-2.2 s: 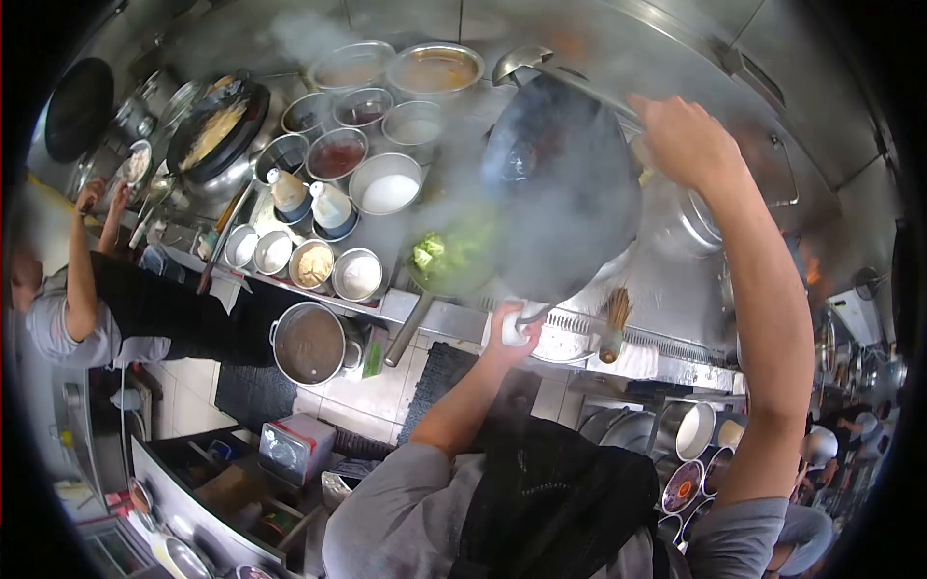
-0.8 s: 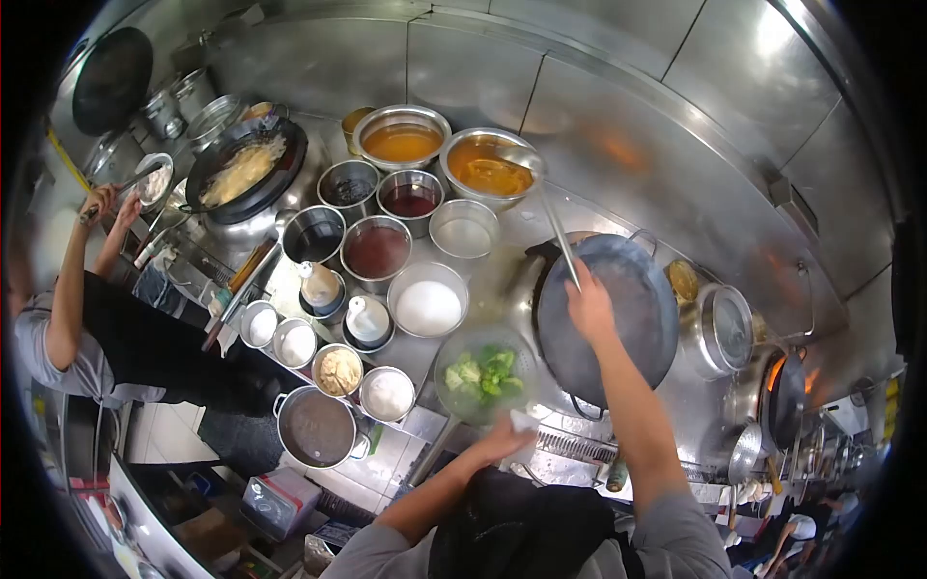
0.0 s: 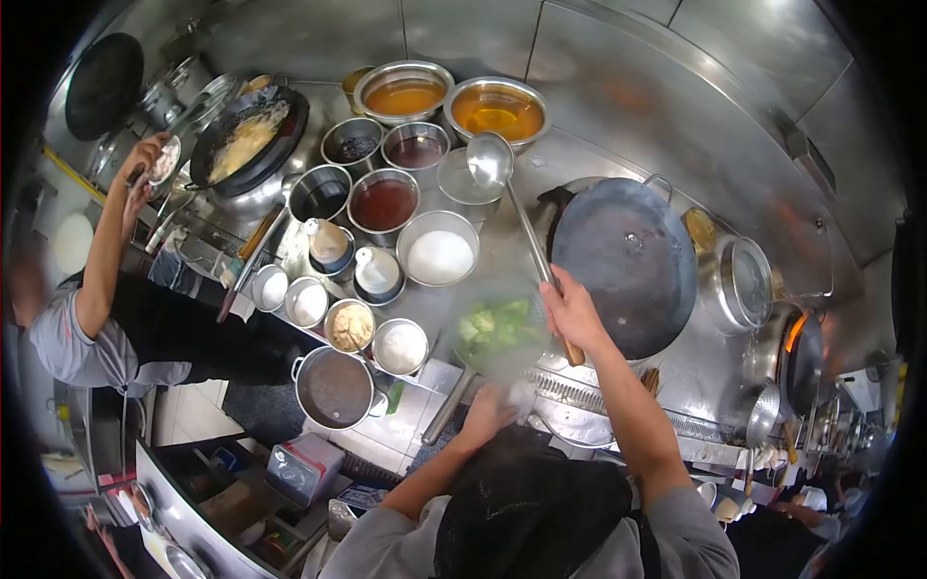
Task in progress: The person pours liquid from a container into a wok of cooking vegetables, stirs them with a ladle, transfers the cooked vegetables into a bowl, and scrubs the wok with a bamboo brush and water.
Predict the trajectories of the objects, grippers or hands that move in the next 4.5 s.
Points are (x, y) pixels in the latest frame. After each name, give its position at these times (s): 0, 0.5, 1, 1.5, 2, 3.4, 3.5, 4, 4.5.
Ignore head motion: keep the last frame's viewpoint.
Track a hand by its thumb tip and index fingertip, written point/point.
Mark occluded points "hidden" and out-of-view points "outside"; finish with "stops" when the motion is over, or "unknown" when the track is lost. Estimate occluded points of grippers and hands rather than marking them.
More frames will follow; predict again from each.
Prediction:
long steel ladle with wooden grip: (526, 232) (504, 236) (594, 259) (682, 346) (663, 316) (599, 326) (611, 328) (667, 344) (677, 368)
left hand: (514, 410)/(510, 385) (506, 416)/(491, 382) (605, 400)/(613, 376) (631, 381)/(638, 376) (457, 253)/(454, 239) (548, 227)/(543, 219) (556, 226)/(554, 221) (472, 267)/(477, 261) (453, 402)/(439, 389)
right hand: (544, 286)/(548, 271) (516, 263)/(513, 266) (613, 299)/(603, 300) (681, 387)/(676, 375) (663, 410)/(674, 388) (619, 384)/(606, 360) (633, 388)/(617, 364) (658, 402)/(670, 381) (678, 417)/(679, 396)

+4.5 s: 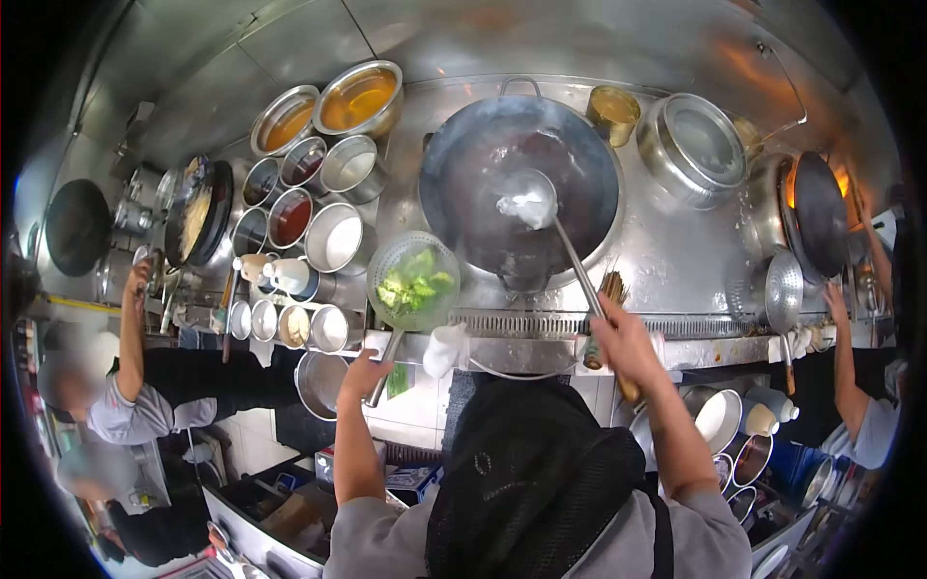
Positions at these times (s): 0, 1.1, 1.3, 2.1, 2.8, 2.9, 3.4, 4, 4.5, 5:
long steel ladle with wooden grip: (577, 265) (593, 242) (583, 258) (599, 250) (585, 225) (601, 217) (584, 221) (677, 271) (601, 231) (568, 245)
perforated steel skimmer: (413, 282) (403, 285) (403, 275) (417, 239) (464, 201) (471, 190) (407, 176) (408, 282) stops
folded white cloth: (446, 349) (446, 349) (446, 349) (446, 349) (446, 349) (446, 349) (446, 349) (446, 349) (452, 340) (491, 296)
green broccoli florets: (413, 282) (403, 281) (402, 273) (417, 237) (460, 199) (469, 191) (524, 201) (524, 201) (524, 201) (512, 236)
left hand: (386, 363)/(375, 355) (409, 406)/(403, 402) (413, 397)/(407, 393) (433, 368)/(425, 364) (474, 322)/(462, 314) (481, 307)/(464, 298) (427, 315)/(401, 296) (398, 376)/(395, 371) (454, 352)/(440, 328) (469, 276)/(491, 278)
right hand: (596, 323)/(600, 298) (611, 307)/(616, 278) (607, 296)/(607, 267) (620, 315)/(622, 280) (599, 277)/(602, 250) (613, 272)/(616, 245) (610, 268)/(604, 238) (757, 333)/(735, 304) (610, 289)/(621, 262) (630, 308)/(616, 271)

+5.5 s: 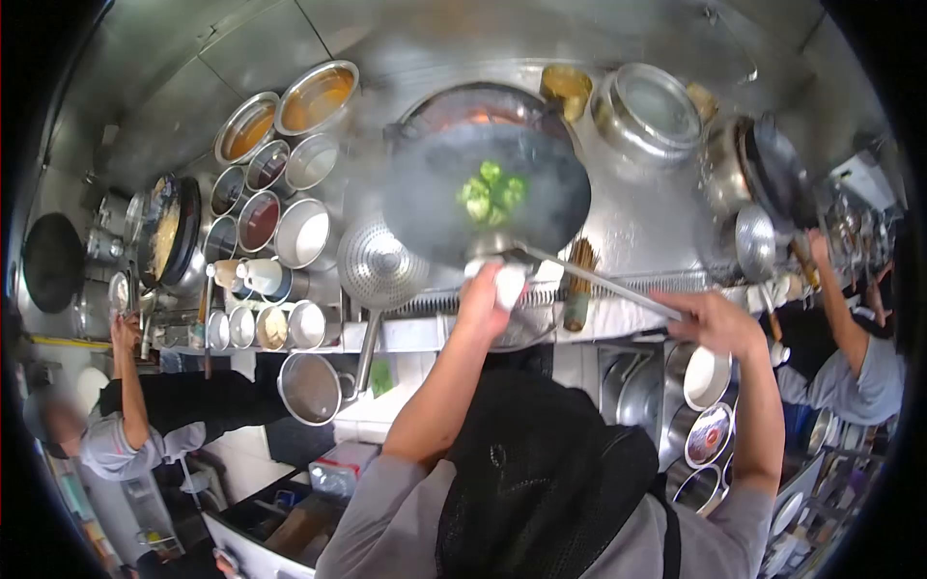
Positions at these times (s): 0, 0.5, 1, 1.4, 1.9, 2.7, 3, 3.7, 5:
large black wok: (488, 194) (494, 204) (487, 174) (484, 168) (486, 164) (491, 204) (491, 208) (495, 218) (485, 202)
long steel ladle with wooden grip: (588, 276) (604, 256) (578, 246) (532, 172) (332, 106) (573, 289) (559, 264) (587, 255) (526, 268)
folded white cloth: (504, 281) (501, 292) (497, 265) (495, 260) (495, 260) (498, 305) (503, 347) (503, 325) (460, 298)
green broccoli florets: (491, 194) (482, 189) (482, 182) (475, 180) (475, 181) (478, 205) (475, 151) (484, 191) (493, 190)
left hand: (498, 260)/(503, 260) (495, 268)/(504, 270) (495, 249)/(498, 247) (498, 244)/(496, 241) (500, 245)/(496, 244) (494, 284)/(497, 283) (508, 332)/(509, 325) (502, 305)/(505, 302) (461, 276)/(466, 273)
right hand: (674, 329)/(656, 294) (675, 294)/(653, 266) (645, 325)/(639, 288) (584, 246)/(578, 212) (366, 119)/(357, 101) (659, 351)/(646, 316) (611, 326)/(604, 298) (634, 350)/(637, 312) (559, 320)/(556, 301)

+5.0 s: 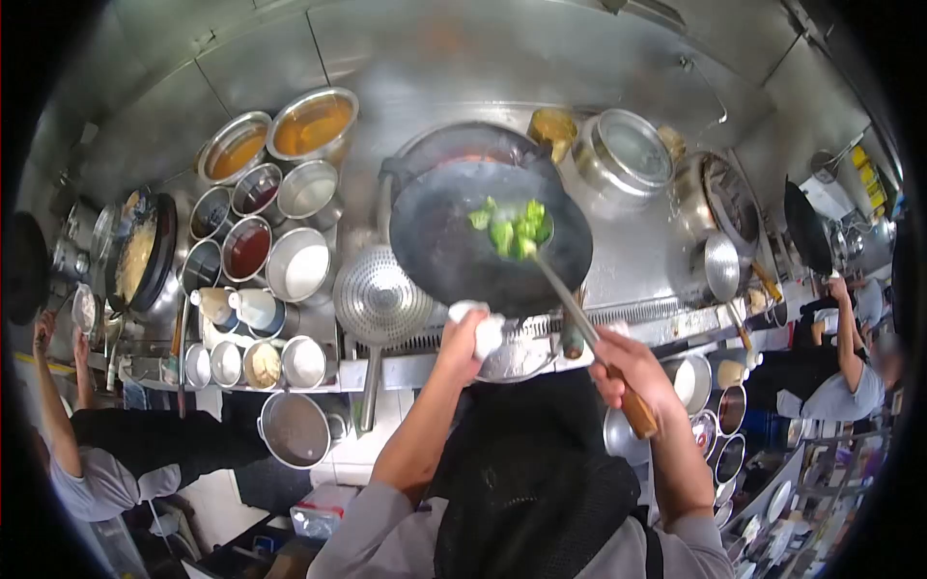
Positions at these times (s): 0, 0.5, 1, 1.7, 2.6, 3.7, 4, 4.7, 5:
large black wok: (491, 239) (486, 218) (481, 223) (575, 330) outside (714, 575) (671, 523) (490, 203) (481, 201)
long steel ladle with wooden grip: (565, 297) (558, 283) (569, 274) (622, 528) outside outside outside (669, 237) (657, 193)
folded white cloth: (482, 330) (456, 339) (472, 312) (502, 411) outside outside outside (507, 301) (498, 292)
green broccoli florets: (511, 227) (507, 217) (524, 206) (687, 412) outside outside outside hidden hidden
left hand: (484, 309)/(487, 306) (459, 327)/(438, 305) (470, 297)/(472, 298) (498, 387)/(500, 381) outside outside outside/(612, 573) (492, 286)/(492, 283) (479, 272)/(487, 278)
right hand: (603, 339)/(589, 325) (603, 321)/(584, 317) (612, 321)/(597, 307) outside/(609, 562) outside outside outside (666, 283)/(679, 265) (654, 213)/(659, 204)

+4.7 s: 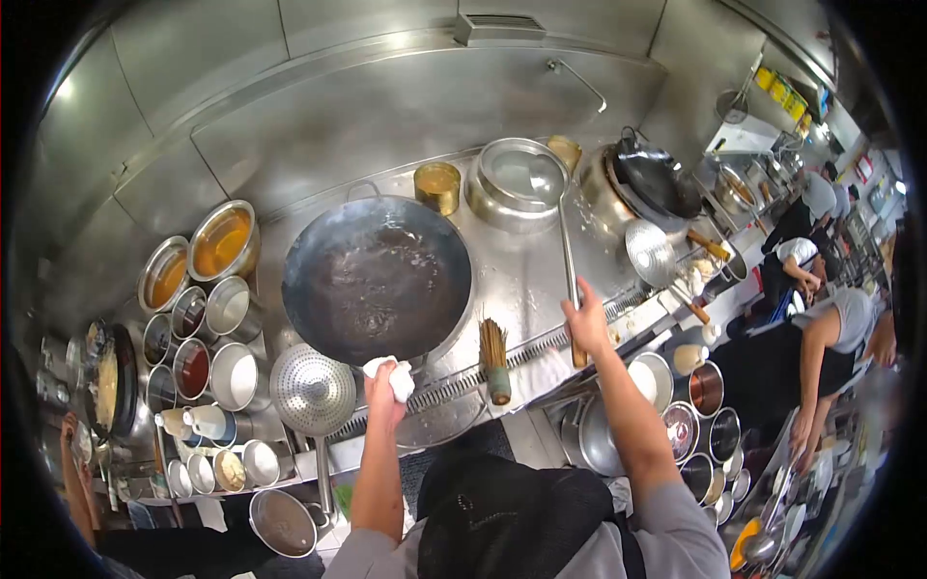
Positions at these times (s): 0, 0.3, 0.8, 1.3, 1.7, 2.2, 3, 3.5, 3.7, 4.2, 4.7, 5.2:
long steel ladle with wooden grip: (566, 253) (550, 210) (538, 210) (489, 242) (547, 296) (547, 308) stops
folded white cloth: (394, 376) (398, 365) (360, 440) (367, 419) (367, 419) (339, 412) (391, 363) (379, 363) stops
bamboo wok brush: (494, 360) (494, 360) (494, 360) (494, 360) (494, 360) (500, 350) (423, 288) (360, 263) (350, 320) (377, 307) (353, 326) (406, 326)
left hand: (389, 362)/(390, 358) (383, 349)/(395, 352) (374, 456)/(348, 442) (398, 252)/(394, 251) (341, 414)/(317, 403) (354, 423)/(338, 415) (409, 358)/(406, 351) (398, 360)/(395, 354) (390, 356)/(389, 352) (387, 360)/(390, 355) (382, 360)/(386, 356) (390, 360)/(390, 356)
right hand: (566, 304)/(579, 279) (545, 235)/(551, 223) (567, 215)/(563, 216) (542, 280)/(529, 256) (573, 351)/(568, 320) (497, 358)/(506, 343) (434, 285)/(423, 264) (370, 286)/(373, 264) (367, 337)/(361, 311) (399, 322)/(388, 294) (373, 342)/(365, 315) (424, 325)/(412, 305)

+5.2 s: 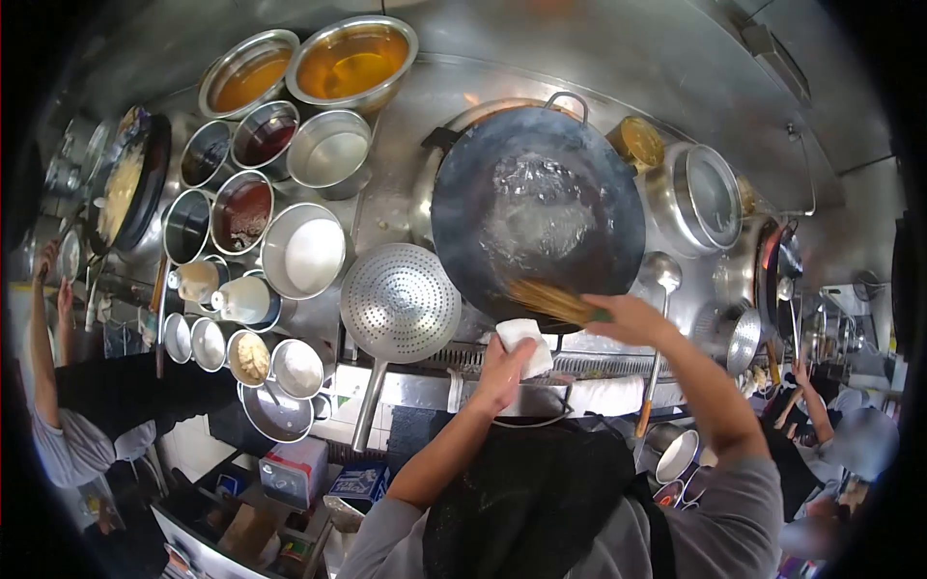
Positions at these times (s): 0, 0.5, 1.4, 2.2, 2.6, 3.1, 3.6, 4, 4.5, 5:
large black wok: (537, 220) (536, 219) (539, 227) (648, 253) (558, 200) (539, 219) (619, 277) (539, 213) stops
folded white cloth: (524, 346) (524, 344) (559, 378) (664, 403) (582, 364) (559, 368) (547, 412) (518, 338) (518, 340) (534, 344)
bamboo wok brush: (559, 303) (607, 237) (645, 393) (704, 339) (733, 247) (670, 385) (733, 300) (782, 195) (558, 242) (582, 198)
left hand: (531, 338)/(525, 326) (529, 339)/(525, 327) (539, 349)/(535, 337) (598, 382)/(601, 349) (543, 334)/(518, 311) (532, 335)/(530, 326) (532, 383)/(518, 362) (521, 325)/(510, 307) (522, 328)/(506, 321) (531, 326)/(512, 317)
right hand: (591, 327)/(585, 291) (615, 272)/(624, 239) (626, 420)/(648, 400) (696, 361)/(687, 321) (711, 291)/(735, 269) (643, 423)/(675, 400) (647, 370)/(665, 334) (759, 236)/(788, 215) (559, 286)/(556, 247) (573, 228)/(595, 198)

